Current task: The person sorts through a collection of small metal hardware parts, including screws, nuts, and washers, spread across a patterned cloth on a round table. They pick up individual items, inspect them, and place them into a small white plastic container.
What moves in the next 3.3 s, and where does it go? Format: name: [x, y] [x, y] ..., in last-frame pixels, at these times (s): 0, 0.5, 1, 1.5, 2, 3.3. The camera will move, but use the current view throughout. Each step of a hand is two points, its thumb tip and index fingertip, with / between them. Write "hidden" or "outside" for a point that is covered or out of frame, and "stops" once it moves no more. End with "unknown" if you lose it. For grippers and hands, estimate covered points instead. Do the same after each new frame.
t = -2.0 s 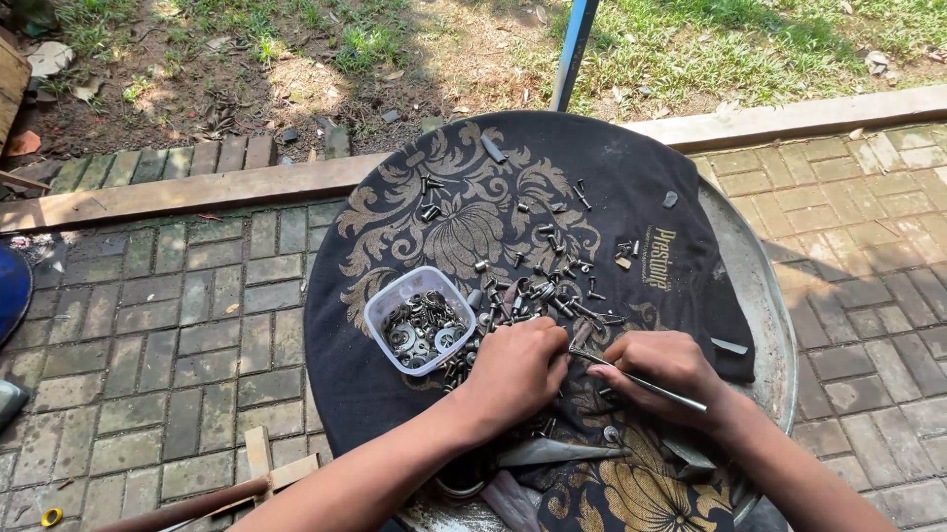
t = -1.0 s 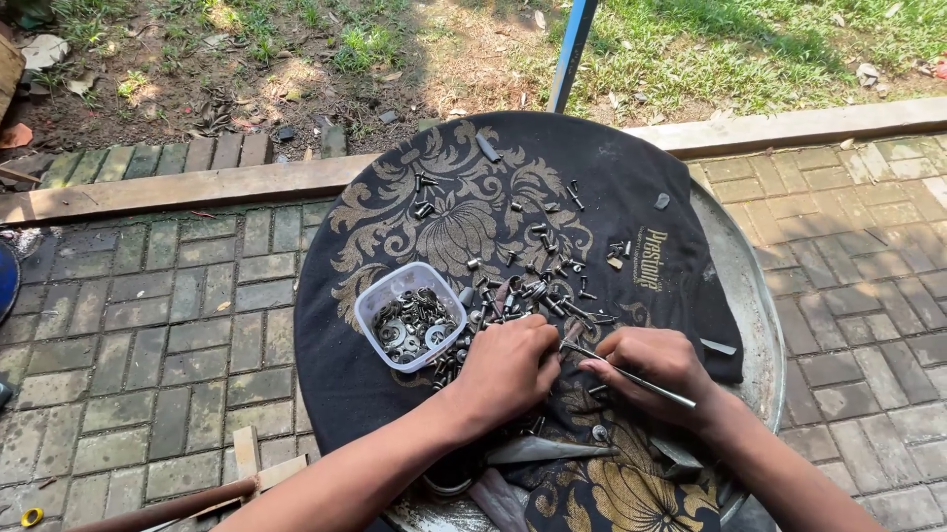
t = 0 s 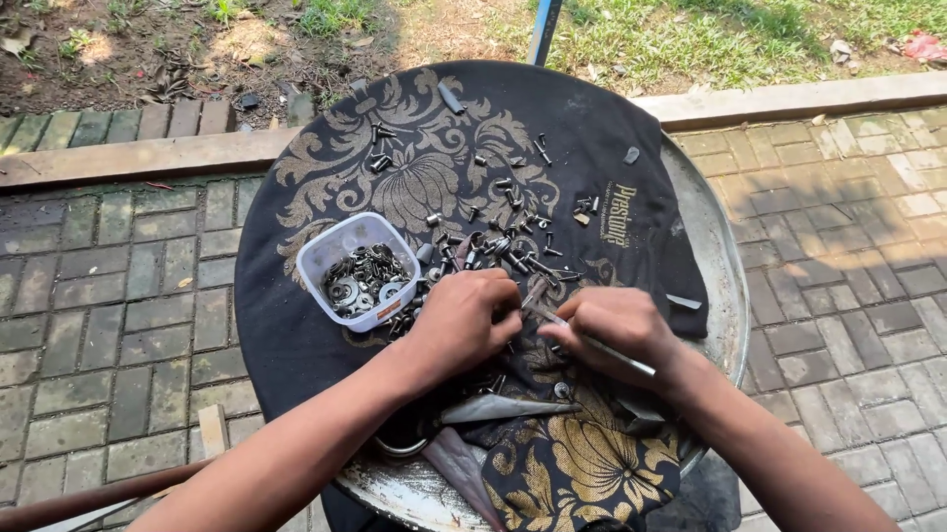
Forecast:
right hand: [548, 326]/[581, 340] [553, 311]/[581, 329] [548, 322]/[577, 338] [547, 316]/[579, 334] [550, 320]/[583, 335] [552, 323]/[559, 325]

